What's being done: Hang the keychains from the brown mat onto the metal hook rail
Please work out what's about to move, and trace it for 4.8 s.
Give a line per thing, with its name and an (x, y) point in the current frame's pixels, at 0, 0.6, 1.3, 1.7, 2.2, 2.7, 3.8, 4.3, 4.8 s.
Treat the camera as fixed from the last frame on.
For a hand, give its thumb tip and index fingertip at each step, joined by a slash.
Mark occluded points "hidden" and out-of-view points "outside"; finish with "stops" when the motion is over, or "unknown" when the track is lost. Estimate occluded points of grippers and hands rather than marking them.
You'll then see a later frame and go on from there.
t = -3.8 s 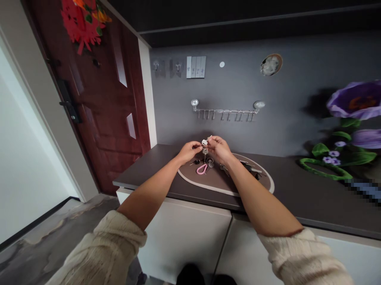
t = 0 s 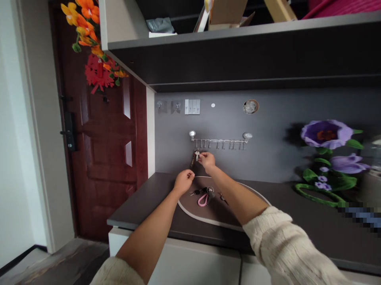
small black-headed key set: (196, 192) (196, 192) (199, 191) (197, 187) (198, 182) (200, 181) (200, 152) stops
left hand: (194, 174)/(195, 176) (201, 189)/(201, 189) (199, 189)/(199, 190) (197, 181)/(197, 182) (198, 176)/(197, 177) (199, 176)/(199, 176) (195, 175)/(196, 178) stops
right hand: (199, 154)/(198, 154) (205, 179)/(203, 178) (204, 186)/(200, 186) (203, 186)/(200, 186) (200, 179)/(199, 180) (203, 176)/(202, 178) (203, 146)/(201, 147) unknown

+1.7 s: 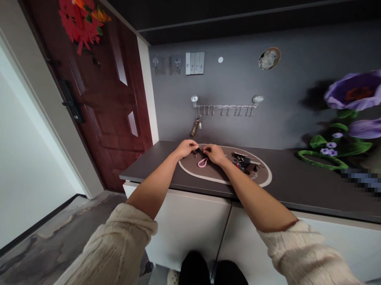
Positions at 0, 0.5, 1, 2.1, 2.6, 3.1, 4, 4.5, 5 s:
small black-headed key set: (198, 151) (199, 147) (202, 146) (203, 119) stops
left hand: (199, 147)/(199, 148) (200, 142)/(199, 143) (201, 142)/(201, 142) (198, 142)/(198, 145) (198, 141)/(198, 144) (198, 142)/(198, 145) (204, 154)/(205, 153) (206, 157)/(206, 155) (204, 155)/(201, 157)
right hand: (204, 151)/(202, 152) (202, 145)/(201, 146) (204, 142)/(204, 144) (207, 113)/(205, 114) unknown

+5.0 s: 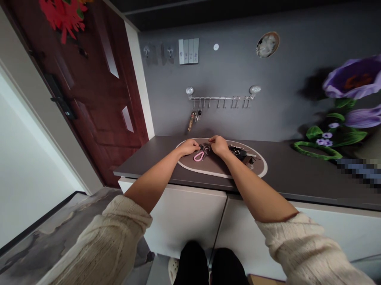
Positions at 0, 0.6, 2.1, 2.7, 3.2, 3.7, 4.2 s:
black-headed keys on ring: (201, 147) (199, 143) (203, 137) (208, 124) (206, 111) (205, 113) (204, 114)
left hand: (200, 148)/(198, 151) (198, 141)/(197, 141) (202, 138)/(201, 137) (201, 139)/(202, 142) stops
right hand: (211, 144)/(208, 141) (210, 143)/(208, 141) (208, 134)/(206, 135) (211, 119)/(209, 121) (209, 104)/(207, 106) (209, 108)/(206, 109) (211, 113)/(208, 114)

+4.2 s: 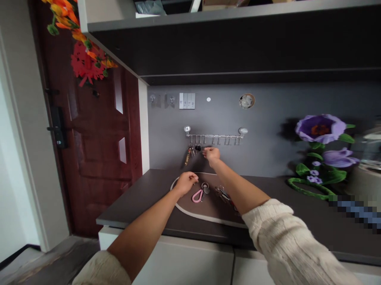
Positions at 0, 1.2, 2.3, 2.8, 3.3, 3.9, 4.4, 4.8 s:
keychain with pink loop: (199, 195) (197, 193) (190, 185) (193, 183) (200, 176) (204, 156) (201, 152) (201, 154)
left hand: (198, 177)/(199, 180) (200, 182)/(200, 185) (194, 168)/(195, 173) (195, 168)/(195, 171) (196, 170)/(196, 175) stops
right hand: (205, 148)/(203, 149) (206, 178)/(204, 180) (199, 176)/(199, 176) (202, 173)/(202, 174) (209, 167)/(208, 168) (211, 147)/(211, 148) (207, 145)/(207, 145) (208, 147)/(208, 147)

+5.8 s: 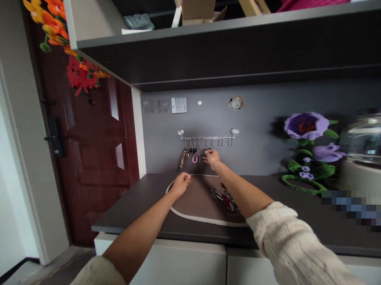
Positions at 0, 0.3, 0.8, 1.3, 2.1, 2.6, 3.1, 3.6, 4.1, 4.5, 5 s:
bunch of silver keys: (215, 193) (215, 193) (215, 193) (215, 193) (210, 192) (210, 189) (209, 186) (212, 183) (214, 170) (209, 153) (206, 151)
left hand: (190, 175)/(190, 179) (191, 178)/(190, 179) (206, 184)/(208, 183) (208, 191)/(211, 189) (208, 187)/(208, 188) (209, 183)/(208, 182) (209, 179)/(207, 179) (211, 179)/(210, 178) (206, 178)/(206, 182) stops
right hand: (205, 152)/(206, 152) (210, 155)/(209, 155) (215, 177)/(214, 176) (216, 185)/(212, 184) (215, 188)/(211, 187) (213, 184)/(210, 185) (209, 182)/(210, 183) (213, 179)/(214, 180) (215, 163)/(217, 166) (211, 147)/(212, 148) (209, 145)/(209, 146)

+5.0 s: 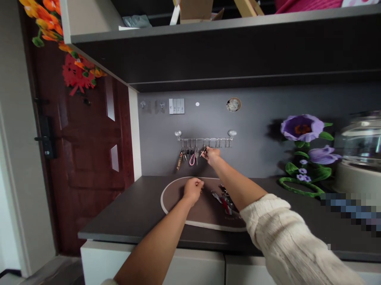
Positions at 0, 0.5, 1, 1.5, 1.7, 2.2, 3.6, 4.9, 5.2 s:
slim silver key on ring: (215, 196) (215, 196) (215, 196) (215, 196) (215, 196) (214, 195) (210, 188) (213, 158) (212, 152)
left hand: (202, 182)/(204, 186) (202, 183)/(204, 186) (203, 183)/(204, 185) (208, 188)/(208, 188) (211, 191)/(210, 191) (211, 194)/(211, 194) (208, 182)/(206, 182) (208, 186)/(208, 188) (208, 186)/(208, 188)
right hand: (206, 147)/(206, 148) (207, 150)/(207, 150) (208, 156)/(209, 155) (215, 173)/(213, 172) (216, 183)/(214, 182) (216, 189)/(212, 189) (211, 183)/(211, 184) (216, 154)/(216, 154) (214, 148)/(213, 148)

